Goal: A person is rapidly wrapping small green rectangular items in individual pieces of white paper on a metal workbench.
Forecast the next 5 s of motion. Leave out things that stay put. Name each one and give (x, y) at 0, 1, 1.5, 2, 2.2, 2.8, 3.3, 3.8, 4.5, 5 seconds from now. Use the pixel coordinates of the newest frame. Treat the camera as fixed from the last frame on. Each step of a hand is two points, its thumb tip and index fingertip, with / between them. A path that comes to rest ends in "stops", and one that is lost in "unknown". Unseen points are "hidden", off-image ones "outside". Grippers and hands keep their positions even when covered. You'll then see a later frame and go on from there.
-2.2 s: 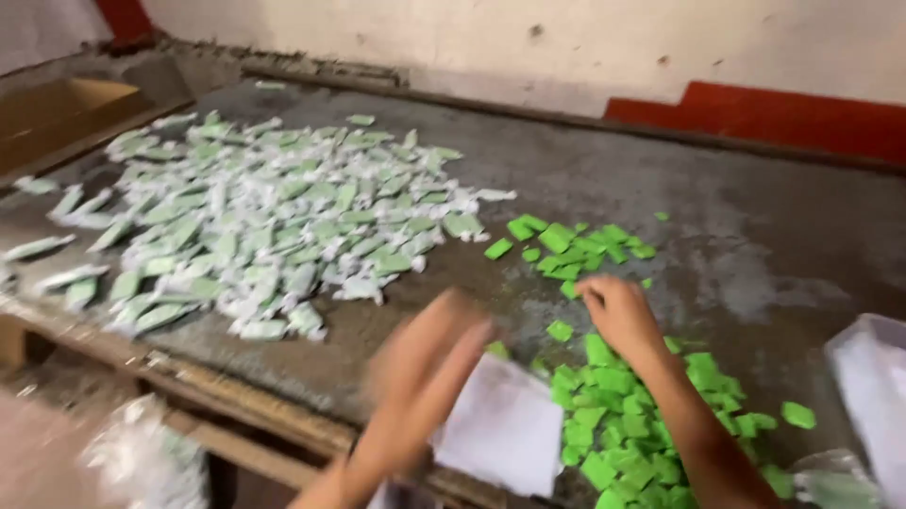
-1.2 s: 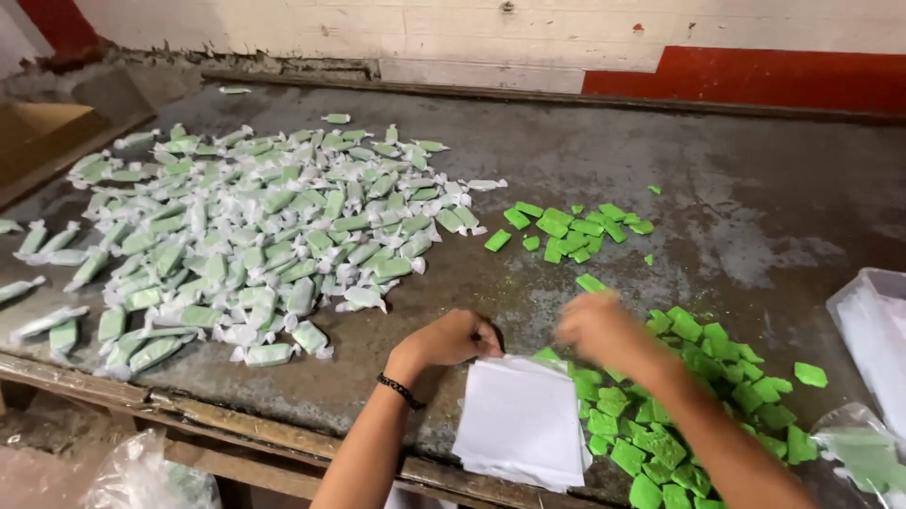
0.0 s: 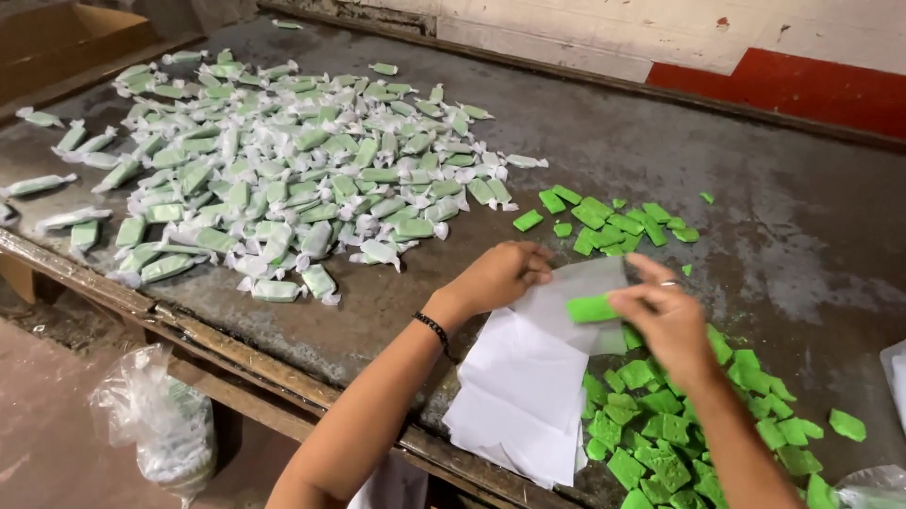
green rectangular candy: (592, 308) (601, 288) (601, 296) (619, 283) (606, 292) (598, 313) (612, 287) (628, 295) (451, 74) hidden
translucent white wrapping paper: (573, 304) (605, 291) (608, 298) (626, 280) (625, 291) (601, 305) (605, 287) (622, 298) (451, 76) hidden
translucent white wrapping paper: hidden (583, 329) (583, 329) (583, 329) (583, 329) (583, 329) (583, 329) (583, 329) (564, 307) (621, 294)
left hand: (553, 281)/(554, 282) (591, 288)/(595, 245) (588, 292)/(602, 240) (549, 247)/(548, 197) (605, 310)/(605, 277) (597, 303)/(598, 284) (595, 294)/(604, 265) (605, 311)/(608, 293) (538, 239)/(519, 222) (545, 231)/(533, 208)
right hand: (612, 300)/(611, 296) (616, 297)/(625, 277) (612, 295)/(617, 285) (632, 284)/(630, 278) (620, 293)/(622, 288) (608, 308)/(611, 290) (638, 286)/(630, 277) (650, 286)/(655, 289) (609, 304)/(615, 296) (625, 303)/(651, 271)

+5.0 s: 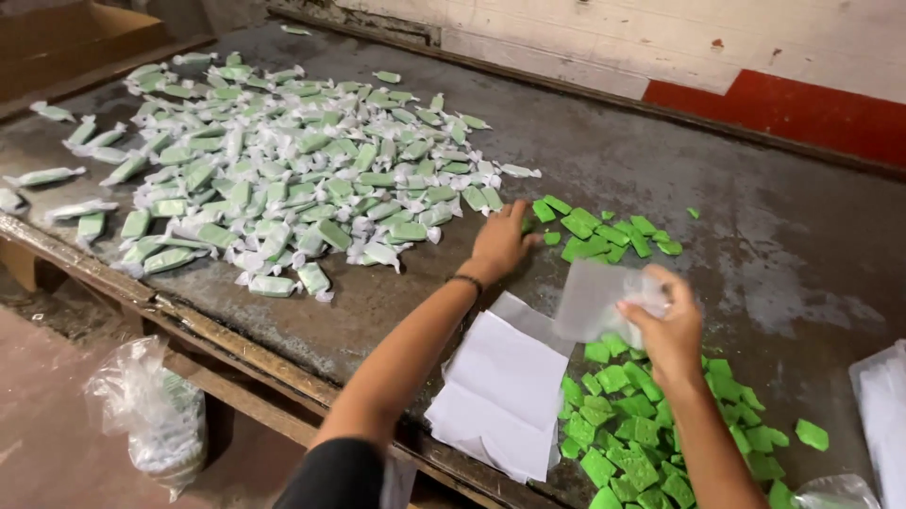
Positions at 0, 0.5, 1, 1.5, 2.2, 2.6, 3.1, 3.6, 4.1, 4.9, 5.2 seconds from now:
green rectangular candy: (525, 225) (590, 299) (596, 294) (594, 293) (608, 292) (585, 295) (591, 311) (600, 304) (595, 324) hidden hidden
translucent white wrapping paper: (604, 301) (582, 312) (595, 298) (597, 296) (607, 291) (590, 280) (590, 304) (597, 302) (600, 321) hidden hidden
left hand: (540, 240)/(530, 218) (585, 293)/(588, 286) (584, 296)/(580, 289) (582, 290)/(585, 277) (550, 269)/(547, 219) (583, 300)/(569, 290) (584, 329)/(586, 304) (589, 317)/(596, 293) (588, 346)/(583, 337) (525, 276)/(516, 259) (534, 253)/(535, 254)
right hand: (613, 311)/(638, 282) (612, 293)/(610, 288) (607, 301)/(623, 285) (607, 309)/(616, 293) (626, 306)/(629, 290) (601, 309)/(605, 274) (612, 309)/(609, 299) (629, 303)/(623, 303) (616, 321)/(621, 312) (618, 309)/(636, 295) (643, 288)/(646, 283)

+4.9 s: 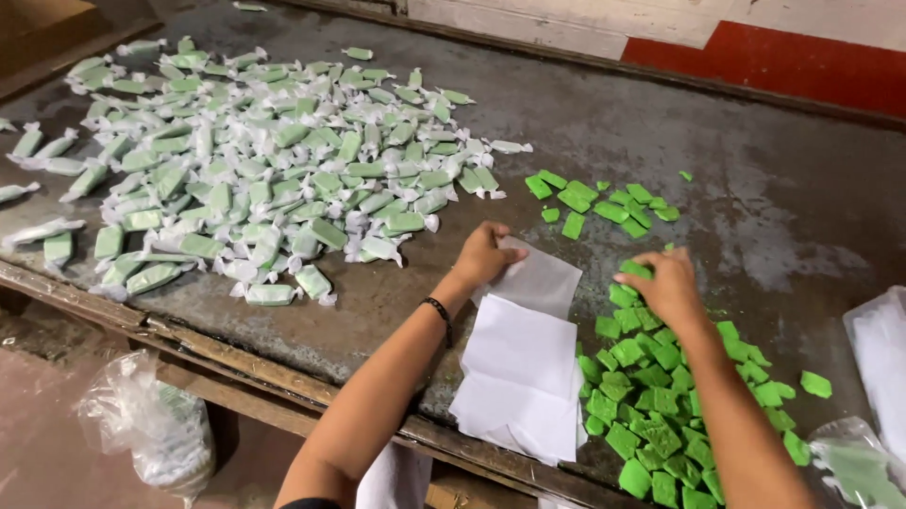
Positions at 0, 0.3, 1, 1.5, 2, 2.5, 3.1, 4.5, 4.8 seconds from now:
green rectangular candy: (636, 269) (631, 287) (589, 285) (585, 279) (589, 285) (596, 281) (604, 291) (328, 50) hidden
translucent white wrapping paper: (535, 279) (550, 273) (579, 289) (589, 286) (596, 289) (601, 285) (602, 290) (327, 53) hidden
translucent white wrapping paper: hidden hidden hidden hidden hidden hidden hidden (519, 353) (530, 334)
left hand: (524, 256)/(513, 239) (534, 233)/(535, 233) (582, 285)/(581, 241) (577, 279)/(571, 226) (580, 287)/(578, 230) (598, 293)/(592, 276) (600, 302)/(602, 281) (525, 323)/(519, 306) (525, 285)/(521, 288)
right hand: (617, 279)/(633, 264) (647, 260)/(649, 254) (603, 283)/(617, 267) (636, 274)/(639, 273) (599, 284)/(601, 272) (609, 290)/(601, 276) (622, 287)/(617, 277) (663, 290)/(656, 266) (649, 289)/(654, 279)

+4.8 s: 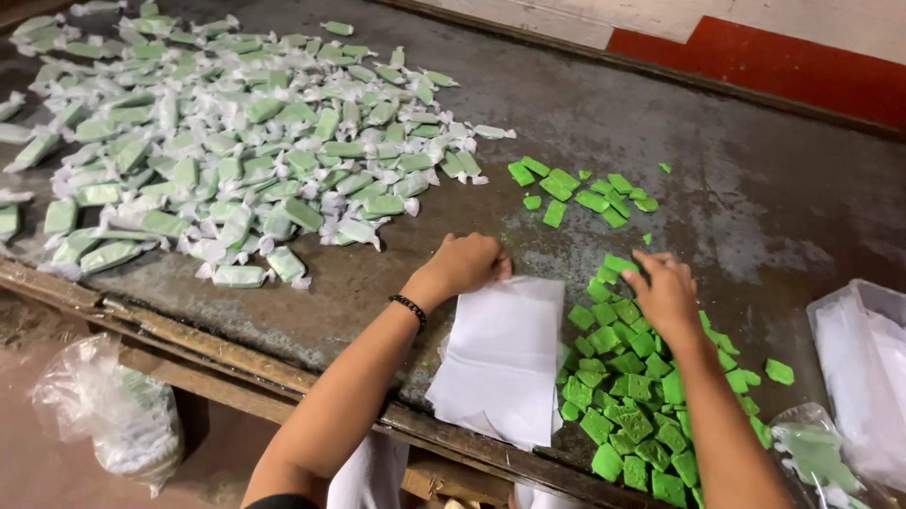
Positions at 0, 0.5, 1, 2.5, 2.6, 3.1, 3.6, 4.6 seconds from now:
green rectangular candy: (620, 264) (549, 291) (566, 270) (571, 279) (573, 283) (591, 266) (576, 301) hidden
translucent white wrapping paper: (510, 320) (553, 294) (571, 265) (579, 268) (579, 273) (589, 265) (576, 300) hidden
green rectangular candy: (553, 213) (553, 213) (553, 213) (553, 213) (553, 213) (553, 213) (553, 213) (576, 277)
left hand: (505, 271)/(501, 274) (543, 265)/(541, 257) (563, 269)/(557, 223) (572, 272)/(564, 223) (574, 278)/(574, 260) (574, 280)/(583, 251) (568, 312)/(553, 314) (505, 264)/(500, 264)
right hand: (626, 277)/(631, 266) (559, 290)/(560, 269) (580, 277)/(590, 263) (594, 280)/(598, 251) (602, 279)/(595, 271) (617, 262)/(617, 262) (596, 281)/(604, 277) (570, 295)/(574, 276)

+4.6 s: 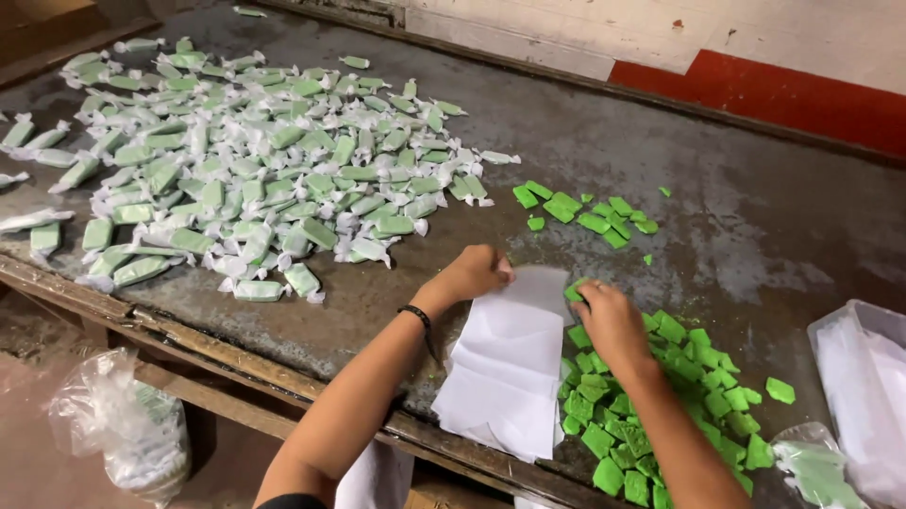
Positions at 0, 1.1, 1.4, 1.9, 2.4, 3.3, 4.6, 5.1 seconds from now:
green rectangular candy: (576, 291) (561, 293) (570, 278) (585, 275) (577, 272) (593, 279) hidden hidden
translucent white wrapping paper: (521, 298) (564, 303) (566, 287) (581, 281) (578, 270) (590, 285) hidden hidden
green rectangular candy: hidden (559, 206) (559, 206) (559, 206) (559, 206) (559, 206) (559, 231) (565, 309)
translucent white wrapping paper: hidden hidden hidden hidden hidden hidden (530, 315) (559, 296)
left hand: (508, 279)/(503, 279) (553, 303)/(565, 244) (554, 286)/(553, 231) (535, 249)/(540, 207) (568, 282)/(554, 267) (569, 293)/(571, 282) (517, 279)/(514, 285) (555, 292)/(555, 285)
right hand: (571, 310)/(575, 292) (573, 294)/(584, 264) (584, 287)/(585, 281) (596, 284)/(595, 275) (592, 295)/(597, 244) (618, 277)/(617, 283) (576, 237)/(575, 229) (585, 310)/(584, 292)

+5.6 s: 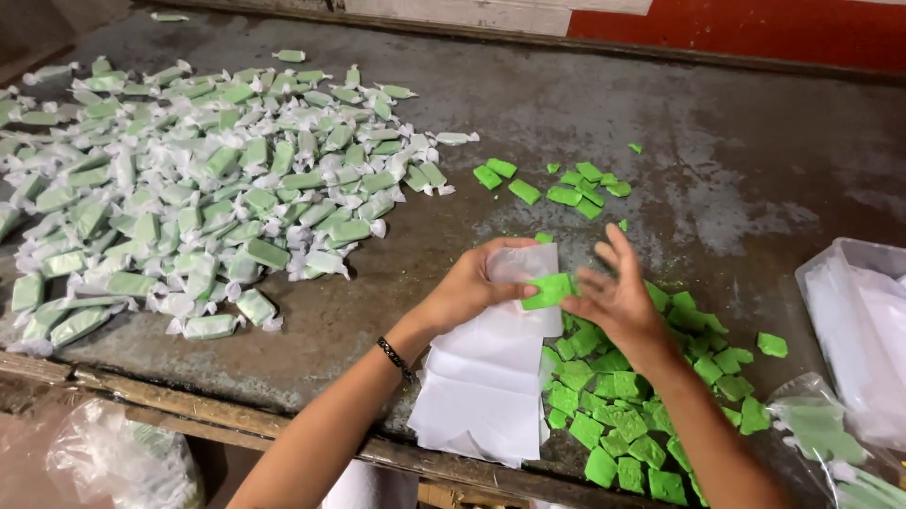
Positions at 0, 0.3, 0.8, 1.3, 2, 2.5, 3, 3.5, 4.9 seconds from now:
green rectangular candy: (546, 291) (544, 291) (538, 293) (548, 285) (560, 281) (561, 301) (565, 287) (472, 117) hidden
translucent white wrapping paper: (521, 290) (543, 292) (547, 290) (555, 282) (563, 277) (564, 295) (568, 288) (479, 108) hidden
green rectangular candy: (524, 191) (524, 191) (524, 191) (524, 191) (524, 191) (524, 191) (524, 191) (524, 191) (525, 271)
translucent white wrapping paper: hidden hidden hidden hidden hidden hidden hidden (484, 326) (517, 266)
left hand: (538, 298)/(538, 249) (534, 299)/(536, 248) (535, 282)/(535, 243) (541, 292)/(537, 253) (556, 299)/(553, 278) (547, 308)/(555, 289) (549, 290)/(549, 284) (459, 210)/(454, 190) (515, 256)/(508, 235)
right hand: (560, 296)/(592, 247) (597, 276)/(593, 268) (553, 299)/(556, 296) (560, 287)/(564, 294) (572, 292)/(574, 285) (580, 296)/(575, 282) (600, 277)/(602, 277) (579, 255)/(571, 259) (533, 280)/(536, 269)

